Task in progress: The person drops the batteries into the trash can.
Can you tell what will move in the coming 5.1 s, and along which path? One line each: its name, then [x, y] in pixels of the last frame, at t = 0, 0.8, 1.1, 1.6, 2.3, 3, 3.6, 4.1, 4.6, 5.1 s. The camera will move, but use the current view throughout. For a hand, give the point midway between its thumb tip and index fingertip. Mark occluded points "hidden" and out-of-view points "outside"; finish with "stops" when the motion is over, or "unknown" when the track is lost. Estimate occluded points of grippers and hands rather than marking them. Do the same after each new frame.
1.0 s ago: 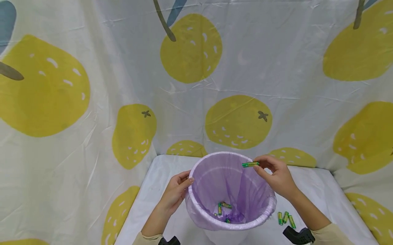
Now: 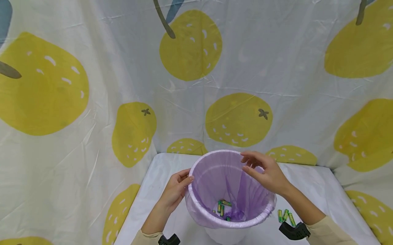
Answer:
right hand: [247, 164] [262, 169] [267, 171] [276, 174] [285, 180] [291, 188] [295, 198] [296, 210] [298, 223] [301, 221]

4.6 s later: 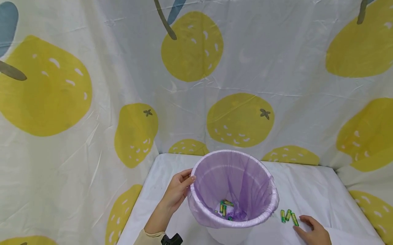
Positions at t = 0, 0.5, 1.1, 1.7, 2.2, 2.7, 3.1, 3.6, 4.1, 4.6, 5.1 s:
green and gold battery: [295, 219] [297, 218] [299, 219] [304, 220] [306, 211] [305, 206] [304, 201] [302, 195] [298, 190] [295, 185] [291, 180]
right hand: [300, 224] [303, 221] [306, 222] [311, 221] [310, 211] [309, 206] [309, 202] [307, 196] [303, 191] [302, 185] [298, 181]

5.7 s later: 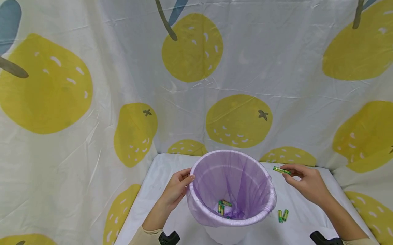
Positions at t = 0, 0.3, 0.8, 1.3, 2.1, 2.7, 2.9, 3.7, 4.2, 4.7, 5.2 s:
green and gold battery: [282, 171] [269, 164] [243, 166] [237, 171] hidden hidden hidden hidden hidden hidden hidden
right hand: [287, 173] [274, 168] [248, 168] [246, 167] [253, 167] [260, 168] [263, 168] [274, 170] [280, 173] [283, 176] [286, 180]

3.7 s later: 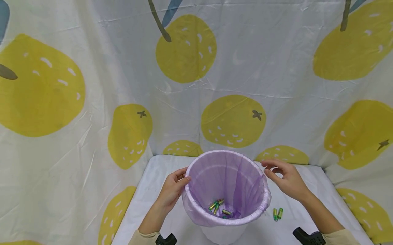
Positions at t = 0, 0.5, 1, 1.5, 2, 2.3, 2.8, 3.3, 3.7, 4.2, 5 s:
right hand: [268, 169] [273, 171] [277, 175] [279, 178] [281, 182] [281, 185] [282, 188] [283, 193] [285, 200] [286, 211] [288, 214]

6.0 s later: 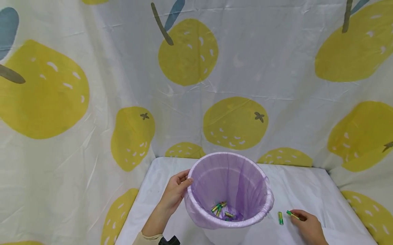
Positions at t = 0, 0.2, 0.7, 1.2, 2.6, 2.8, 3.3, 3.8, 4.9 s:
green and gold battery: [293, 215] [294, 213] [292, 206] [294, 200] [286, 177] [283, 175] [276, 170] [259, 168] hidden
right hand: [295, 215] [296, 213] [295, 207] [295, 200] [289, 179] [287, 176] [277, 172] [261, 170] [226, 167]

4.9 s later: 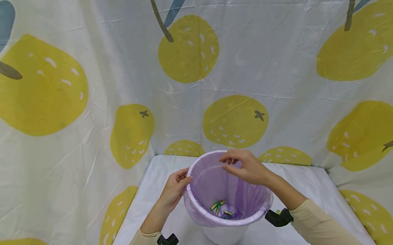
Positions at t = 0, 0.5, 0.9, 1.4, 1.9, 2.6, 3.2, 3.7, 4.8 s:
right hand: [226, 166] [236, 168] [245, 170] [257, 170] [266, 172] [274, 177] [281, 185] [286, 193] [286, 217]

